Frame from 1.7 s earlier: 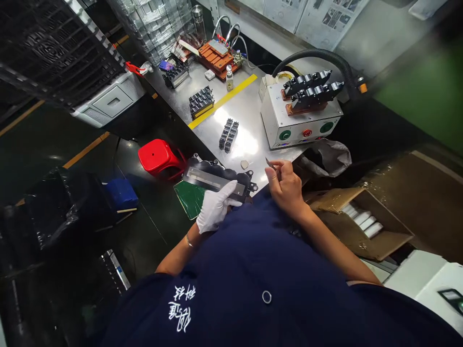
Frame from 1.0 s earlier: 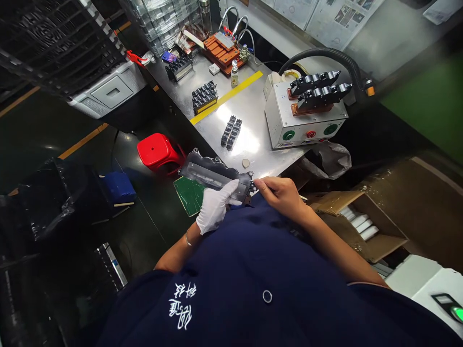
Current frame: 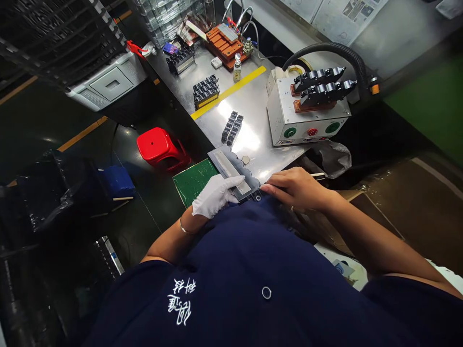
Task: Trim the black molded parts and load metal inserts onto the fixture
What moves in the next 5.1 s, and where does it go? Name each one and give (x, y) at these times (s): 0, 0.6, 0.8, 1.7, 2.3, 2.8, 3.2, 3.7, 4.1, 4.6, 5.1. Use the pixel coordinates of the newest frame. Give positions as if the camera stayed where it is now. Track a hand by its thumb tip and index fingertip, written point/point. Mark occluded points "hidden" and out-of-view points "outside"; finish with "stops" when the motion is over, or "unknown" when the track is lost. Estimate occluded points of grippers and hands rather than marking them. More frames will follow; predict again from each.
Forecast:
black molded plastic part: (234, 174) (235, 173) (235, 173) (250, 176) (241, 201) (243, 204) (248, 207) (255, 209) (254, 209) (253, 206) (250, 205)
slim trimming knife: (282, 182) (284, 181) (283, 181) (278, 183) (274, 184) (278, 185) (280, 193) (287, 195) (287, 194) (290, 196) (285, 195)
left hand: (248, 178)/(250, 183) (248, 177)/(251, 181) (247, 178)/(250, 180) (237, 165)/(244, 170) (248, 178)/(247, 184) (251, 182)/(248, 189) (252, 184)/(250, 190) (260, 186)/(254, 195) (263, 184)/(255, 194) (259, 183)/(252, 192) (255, 180)/(248, 190)
right hand: (262, 189)/(273, 197) (263, 188)/(277, 196) (263, 188)/(278, 197) (255, 189)/(251, 166) (258, 183)/(253, 185) (265, 176)/(264, 189) (265, 191)/(279, 204) (272, 192)/(288, 206) (274, 194)/(285, 207) (283, 193)/(285, 209) (272, 194)/(284, 207)

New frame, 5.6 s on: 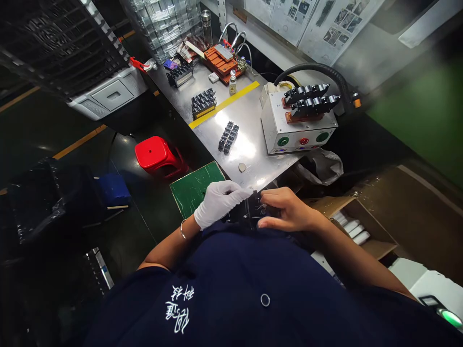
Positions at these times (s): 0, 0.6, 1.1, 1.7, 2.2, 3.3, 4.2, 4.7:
black molded plastic part: (246, 210) (243, 206) (243, 203) (238, 201) stops
slim trimming knife: hidden hidden hidden (277, 192) (276, 190) (278, 197) (283, 205) (279, 200)
left hand: (251, 189)/(241, 199) (244, 182)/(239, 194) (246, 175)/(238, 191) (243, 168)/(239, 184) (242, 166)/(240, 182) (241, 168)/(236, 184) (247, 170)/(244, 184) (242, 170)/(235, 185)
right hand: (258, 225)/(274, 215) (254, 211)/(266, 207) (258, 205)/(265, 199) (269, 189)/(266, 201) (260, 185)/(259, 191) (259, 194)/(264, 205) (257, 212)/(259, 202) (253, 209)/(273, 214)

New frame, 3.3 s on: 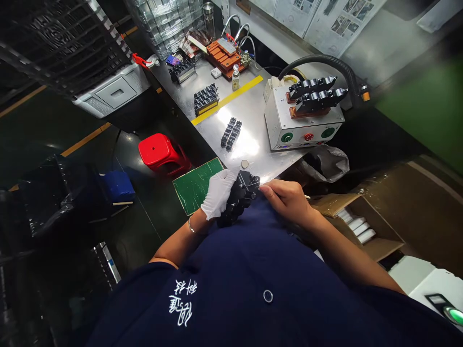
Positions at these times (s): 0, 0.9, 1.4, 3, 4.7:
black molded plastic part: (239, 197) (241, 199) (240, 197) (239, 195) (209, 105)
black molded plastic part: (320, 100) (320, 100) (320, 100) (320, 100) (329, 96)
slim trimming knife: (281, 192) (283, 199) (280, 195) (270, 178) hidden
left hand: (243, 163)/(238, 179) (249, 165)/(246, 179) (244, 165)/(237, 181) (234, 200)/(241, 189) (323, 107)/(317, 100)
right hand: (261, 189)/(266, 201) (259, 207)/(261, 196) (255, 204)/(275, 209) (259, 167)/(259, 177) unknown

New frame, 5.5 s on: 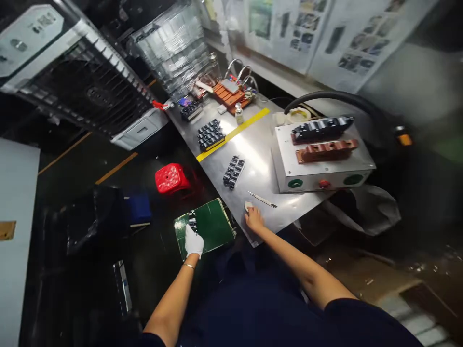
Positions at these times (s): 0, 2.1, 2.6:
small beige pad: (248, 206) (203, 214) (216, 235)
right hand: (246, 216)/(246, 209) (205, 231)/(202, 224) (211, 244)/(209, 237)

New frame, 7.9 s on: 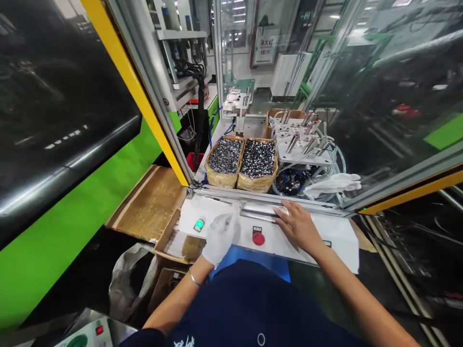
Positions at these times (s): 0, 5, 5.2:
right hand: (278, 217)/(274, 209) (227, 148)/(226, 149) (229, 165)/(219, 157)

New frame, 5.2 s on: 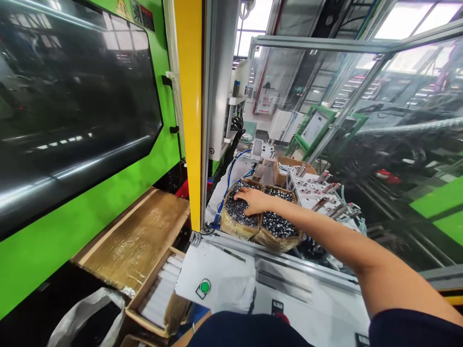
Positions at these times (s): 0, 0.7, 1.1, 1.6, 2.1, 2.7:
handful of small metal inserts: hidden (244, 197) (266, 234) (296, 245) (289, 242) (293, 245)
right hand: (246, 214)/(235, 201) (247, 202)/(243, 202) (270, 238)/(267, 240) (351, 203)/(338, 205) (353, 199)/(338, 201) (349, 204)/(343, 206)

